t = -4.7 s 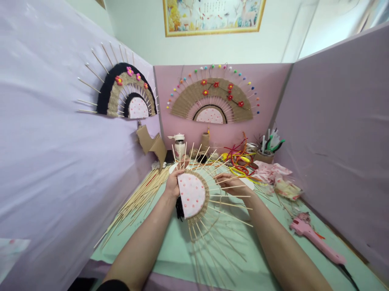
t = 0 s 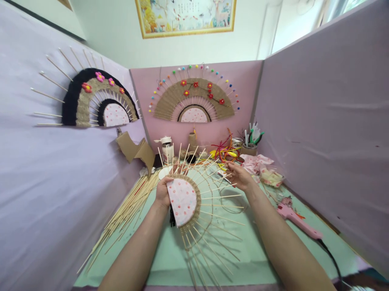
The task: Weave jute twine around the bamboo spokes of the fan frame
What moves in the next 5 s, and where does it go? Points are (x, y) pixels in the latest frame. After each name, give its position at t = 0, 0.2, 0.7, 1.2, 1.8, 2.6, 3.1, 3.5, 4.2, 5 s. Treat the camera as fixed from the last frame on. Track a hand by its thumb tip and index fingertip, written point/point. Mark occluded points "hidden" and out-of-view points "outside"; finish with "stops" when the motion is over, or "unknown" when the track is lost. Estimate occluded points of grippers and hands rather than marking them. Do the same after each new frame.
fan frame with bamboo spokes and pink dotted center: (189, 200) (189, 201) (189, 201) (187, 198) (189, 196) (194, 199) (196, 203) (193, 199) (186, 194) (198, 205)
jute twine strand: (214, 171) (214, 171) (214, 170) (213, 186) (215, 177) (197, 168) (202, 167) (213, 175) (218, 195) (220, 188)
left hand: (175, 179)/(179, 164) (176, 179)/(181, 164) (174, 179)/(180, 165) (171, 178)/(176, 164) (173, 177)/(177, 164) (179, 179)/(180, 164) (181, 180)/(182, 163) (178, 179)/(179, 164) (169, 175)/(172, 161) (182, 181)/(187, 168)
right hand: (227, 164)/(227, 163) (230, 162)/(229, 160) (231, 163)/(230, 160) (217, 186)/(216, 187) (221, 173)/(221, 173) (188, 163)/(192, 166) (199, 162)/(200, 168) (213, 176)/(217, 185) (289, 224)/(306, 237) (215, 178)/(213, 178)

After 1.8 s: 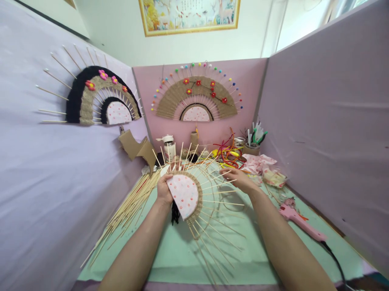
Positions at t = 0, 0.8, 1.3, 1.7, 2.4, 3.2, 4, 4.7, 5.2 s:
fan frame with bamboo spokes and pink dotted center: (190, 195) (195, 197) (197, 201) (194, 197) (187, 192) (199, 204) (203, 201) (191, 195) (188, 194)
jute twine strand: (216, 176) (198, 167) (203, 166) (214, 174) (220, 194) (221, 187) (226, 182) (221, 179) (220, 177)
left hand: (175, 176)/(179, 162) (181, 177)/(182, 163) (183, 179)/(184, 162) (180, 178)/(181, 163) (171, 173)/(174, 159) (184, 180)/(188, 166) (194, 187)/(195, 184) (183, 180)/(185, 179) (181, 180)/(184, 179)
right hand: (222, 172)/(223, 173) (190, 162)/(193, 165) (200, 161)/(201, 167) (215, 175)/(219, 184) (292, 225)/(309, 238) (217, 177)/(215, 177) (224, 177)/(222, 179) (234, 172)/(235, 177) (235, 171)/(238, 179)

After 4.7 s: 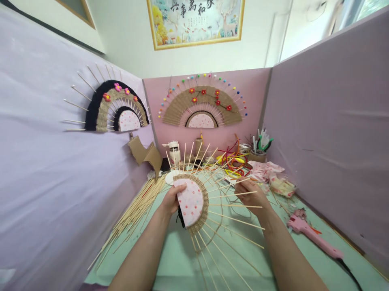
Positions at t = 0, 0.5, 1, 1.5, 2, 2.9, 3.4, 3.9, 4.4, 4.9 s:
fan frame with bamboo spokes and pink dotted center: (196, 201) (193, 201) (193, 201) (190, 198) (189, 199) (188, 195) (189, 193) (184, 188) stops
left hand: (188, 186)/(190, 185) (186, 186)/(189, 185) (186, 186)/(188, 185) (183, 185)/(184, 184) (184, 185)/(184, 184) (180, 181)/(183, 180) (180, 180)/(183, 178) (174, 178)/(176, 176) (177, 179)/(176, 177) (178, 179)/(177, 176)
right hand: (239, 179)/(241, 184) (240, 178)/(244, 186) (240, 179)/(244, 186) (242, 175)/(243, 182) (242, 176)/(245, 182) (233, 182)/(229, 180) (224, 191)/(220, 190) (233, 182)/(231, 185) (243, 174)/(245, 182) (246, 173)/(247, 180)

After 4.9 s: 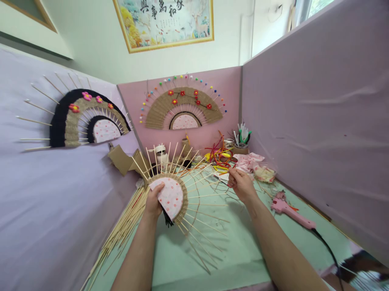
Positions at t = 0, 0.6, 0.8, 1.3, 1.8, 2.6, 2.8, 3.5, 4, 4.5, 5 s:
fan frame with bamboo spokes and pink dotted center: (174, 194) (172, 193) (171, 192) (175, 189) (182, 189) (168, 188) (168, 188) (166, 186) stops
jute twine strand: (216, 176) (215, 175) (214, 176) (204, 190) (209, 185) (216, 176) (217, 177) (211, 180) (202, 201) (207, 196) (221, 182)
left hand: (166, 184)/(165, 181) (164, 184)/(164, 181) (162, 183)/(164, 181) (165, 182)/(167, 179) (172, 185)/(174, 183) (159, 182)/(160, 179) stops
right hand: (229, 168)/(231, 174) (227, 170)/(228, 175) (225, 171)/(224, 175) (218, 180)/(209, 193) (219, 178)/(215, 187) (226, 169)/(223, 178) (229, 168)/(226, 176) (224, 172)/(216, 181) (206, 204)/(204, 215) (211, 197)/(210, 203) (230, 176)/(230, 185)

